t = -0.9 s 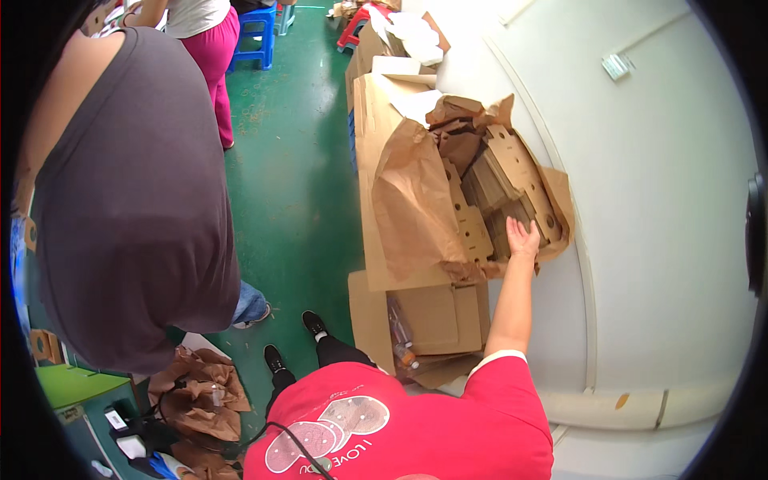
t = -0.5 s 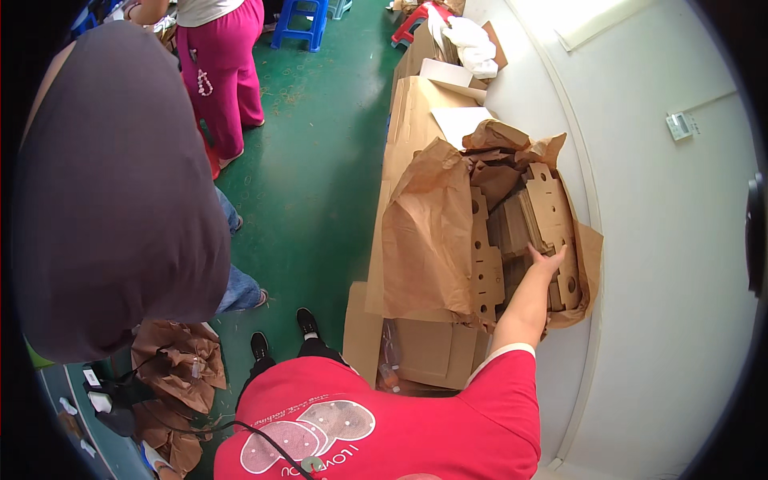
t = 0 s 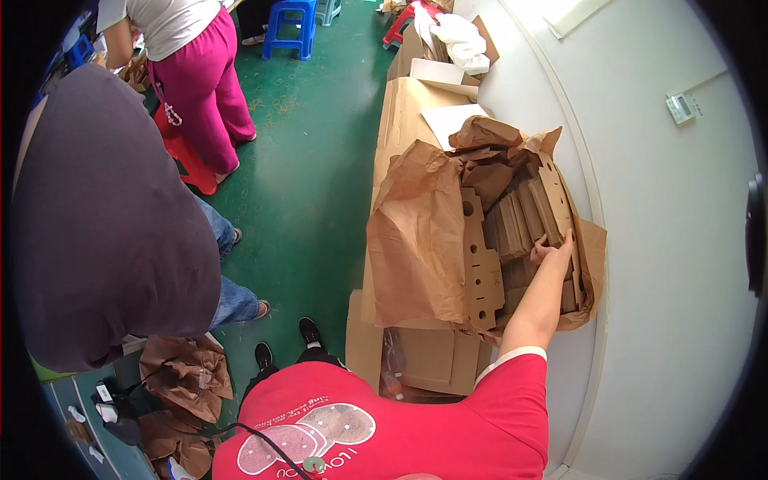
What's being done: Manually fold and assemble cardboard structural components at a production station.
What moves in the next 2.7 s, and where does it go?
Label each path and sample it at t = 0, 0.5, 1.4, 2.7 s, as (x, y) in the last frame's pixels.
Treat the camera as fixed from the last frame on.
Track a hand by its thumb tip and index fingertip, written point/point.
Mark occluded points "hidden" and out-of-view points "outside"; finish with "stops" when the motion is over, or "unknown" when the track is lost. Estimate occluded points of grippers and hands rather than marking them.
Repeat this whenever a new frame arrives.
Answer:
stack of die-cut cardboard blanks: (556, 216) (554, 216) (596, 196) hidden
left hand: (185, 462)/(182, 467) (187, 455)/(184, 459) (157, 429)/(153, 419) unknown
right hand: (573, 229)/(545, 254) (560, 225)/(548, 236) (581, 285)/(584, 250) unknown

